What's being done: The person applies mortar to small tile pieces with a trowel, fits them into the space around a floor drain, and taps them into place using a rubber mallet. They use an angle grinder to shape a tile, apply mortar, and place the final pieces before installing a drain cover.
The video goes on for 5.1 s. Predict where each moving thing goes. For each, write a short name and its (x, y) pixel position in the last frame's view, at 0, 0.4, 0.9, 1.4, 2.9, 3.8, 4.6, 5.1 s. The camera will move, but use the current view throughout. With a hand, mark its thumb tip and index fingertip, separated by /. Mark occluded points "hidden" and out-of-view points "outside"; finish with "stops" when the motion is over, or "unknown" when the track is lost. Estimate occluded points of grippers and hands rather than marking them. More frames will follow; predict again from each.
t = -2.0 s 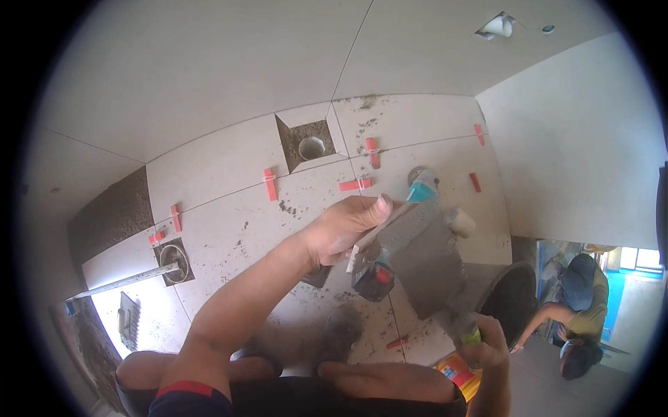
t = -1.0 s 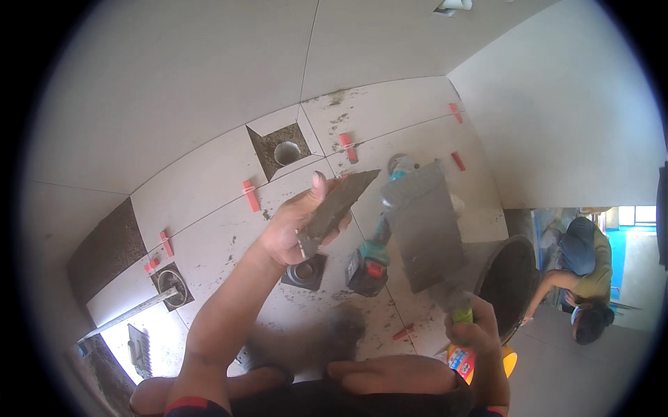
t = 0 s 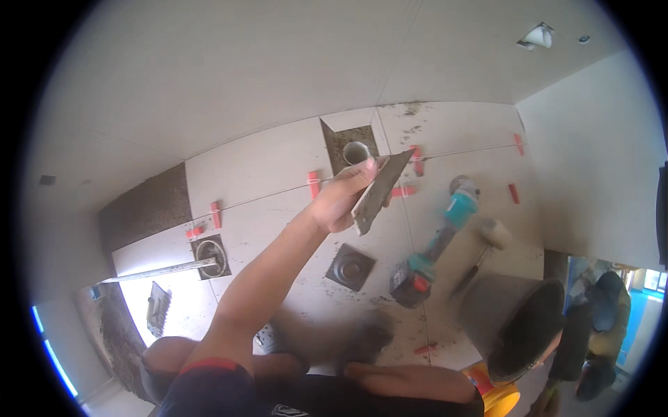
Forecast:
trapezoid tile piece: (381, 191) (331, 163) (334, 145) (333, 142) (334, 155) (337, 154) (331, 145) (331, 145)
white rubber mallet: (495, 235) (495, 235) (495, 235) (495, 235) (495, 235) (500, 237) (503, 193) (433, 127)
left hand: (370, 150)/(398, 164) (328, 151)/(329, 141) (344, 150)/(324, 143) (340, 148)/(322, 140) (334, 167)/(338, 141) (336, 168)/(341, 141) (333, 169)/(314, 132) unknown
right hand: (541, 393)/(543, 388) (503, 388)/(512, 382) (442, 363)/(443, 358) (437, 360)/(437, 360) (460, 294)/(464, 288) (473, 267)/(483, 266) (424, 152)/(418, 141) (359, 138)/(357, 135)

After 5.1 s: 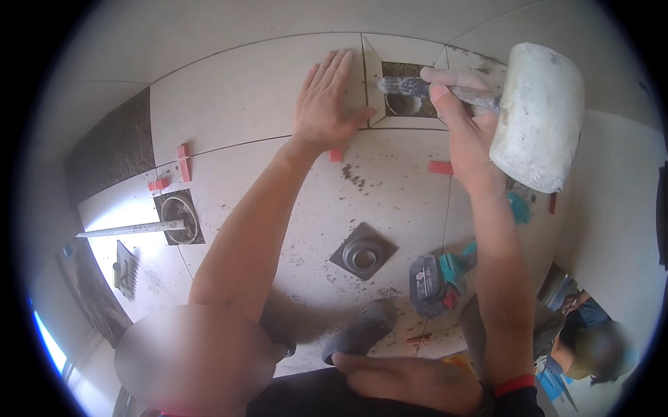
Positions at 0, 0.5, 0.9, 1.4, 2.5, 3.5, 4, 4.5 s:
white rubber mallet: (536, 117) (536, 115) (548, 116) (546, 116) (543, 113) (542, 124) (536, 123) (560, 146)
right hand: (438, 89)/(435, 82) (444, 90)/(441, 81) (457, 89)/(450, 81) (460, 89)/(449, 83) (454, 79)/(450, 70) (446, 88)/(442, 80) (450, 94)/(445, 86) (483, 119)/(478, 111)

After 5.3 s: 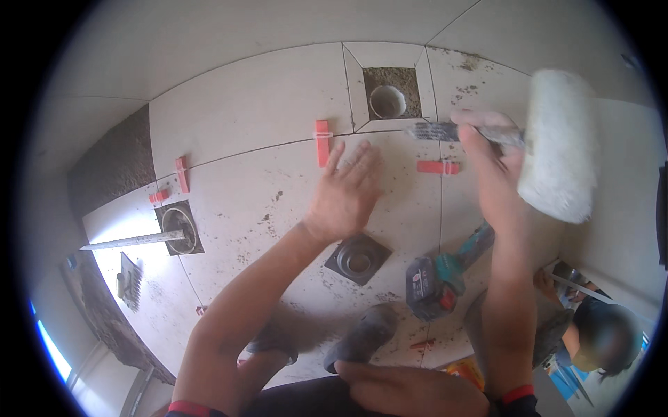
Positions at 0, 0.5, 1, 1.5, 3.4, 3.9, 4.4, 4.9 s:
trapezoid tile piece: (385, 55) (385, 55) (385, 55) (385, 55) (385, 55) (386, 49) (380, 50) (379, 43)
white rubber mallet: (559, 146) (588, 206) (554, 97) (531, 90) (618, 230) (526, 234) (522, 231) (521, 230)
left hand: (377, 193)/(377, 150) (352, 160)/(353, 119) (396, 176)/(382, 147) (401, 177)/(383, 146) (386, 88)/(386, 83) (361, 57)/(363, 65) (355, 55)/(352, 62) (359, 46)/(357, 49)
right hand: (468, 129)/(465, 120) (508, 172)/(504, 161) (466, 101)/(471, 99) (448, 101)/(454, 93) (585, 227)/(579, 223) (506, 243)/(509, 242) stops

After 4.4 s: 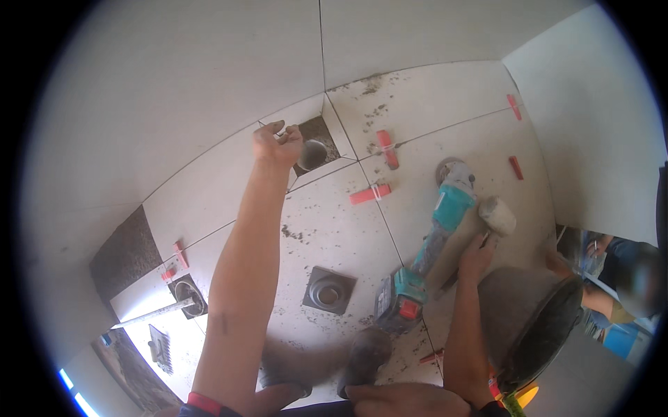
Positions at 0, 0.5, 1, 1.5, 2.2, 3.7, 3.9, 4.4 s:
trapezoid tile piece: (295, 113) (293, 106) (295, 104) (293, 103) (301, 117) (425, 307) (419, 307) (348, 283)
left hand: (279, 124)/(283, 129) (281, 114)/(283, 116) (284, 112)/(285, 115) (291, 114)/(291, 115) (285, 131)/(287, 129) (426, 334)/(432, 273) (425, 317)/(423, 268) (359, 250)/(371, 271)
right hand: (482, 236)/(491, 231) (479, 235)/(492, 230) (476, 237)/(491, 231) (476, 235)/(491, 229) (492, 235)/(503, 233) (469, 247)/(455, 243) (463, 253)/(440, 249) (452, 226)/(474, 219)

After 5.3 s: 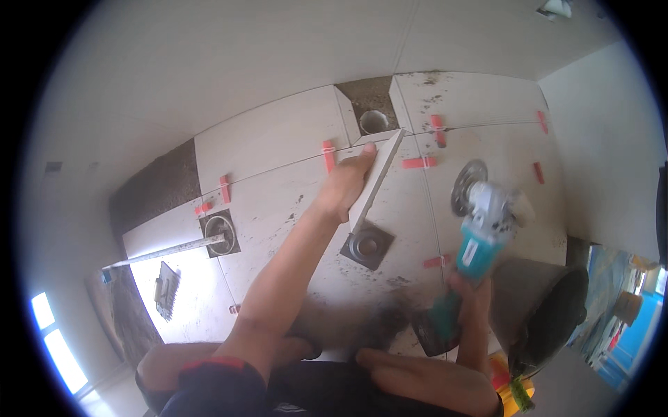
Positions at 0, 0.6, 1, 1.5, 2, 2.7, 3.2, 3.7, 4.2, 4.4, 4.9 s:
trapezoid tile piece: (377, 179) (378, 180) (382, 186) (382, 188) (382, 189) (382, 197) (376, 206) (379, 210) (369, 222) (375, 214) (376, 215)
teal cordless angle grinder: (475, 261) (425, 290) (422, 292) (425, 288) (425, 289) (430, 285) (437, 276) (452, 263) (438, 279) (450, 270) (441, 282)
left hand: (367, 144)/(375, 173) (371, 147)/(379, 179) (378, 149)/(385, 178) (380, 153)/(387, 179) (379, 156)/(384, 184) (383, 163)/(386, 186) (382, 169)/(385, 199) (387, 176)/(387, 207) (386, 182)/(388, 192) (388, 175)/(388, 203) (388, 178)/(387, 203)
right hand: (455, 278)/(460, 262) (410, 310)/(412, 295) (410, 312)/(411, 300) (412, 308)/(414, 298) (412, 311)/(414, 302) (416, 308)/(420, 300) (422, 300)/(424, 292) (434, 289)/(434, 285) (421, 307)/(425, 293) (430, 300)/(433, 291) (428, 305)/(433, 297)

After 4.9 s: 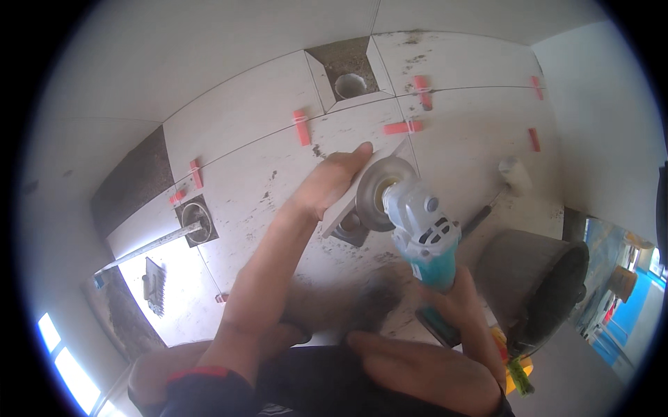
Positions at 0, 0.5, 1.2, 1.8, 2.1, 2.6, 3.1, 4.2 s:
trapezoid tile piece: (357, 188) (363, 183) (366, 181) (350, 199) (329, 175) (331, 167) (348, 177) (369, 187)
teal cordless angle grinder: (433, 263) (431, 276) (426, 282) (445, 252) (478, 219) (480, 210) (472, 204) (465, 174)
left hand: (368, 146)/(369, 173) (373, 147)/(373, 170) (369, 145)/(368, 170) (365, 154)/(367, 184) (338, 133)/(345, 170) (332, 148)/(359, 162) (342, 149)/(376, 175) (362, 151)/(392, 175)
right hand: (420, 286)/(425, 276) (418, 298)/(422, 282) (414, 306)/(419, 292) (431, 277)/(429, 269) (456, 234)/(452, 229) (461, 219)/(456, 217) (455, 210)/(454, 209) (455, 164)/(455, 168)

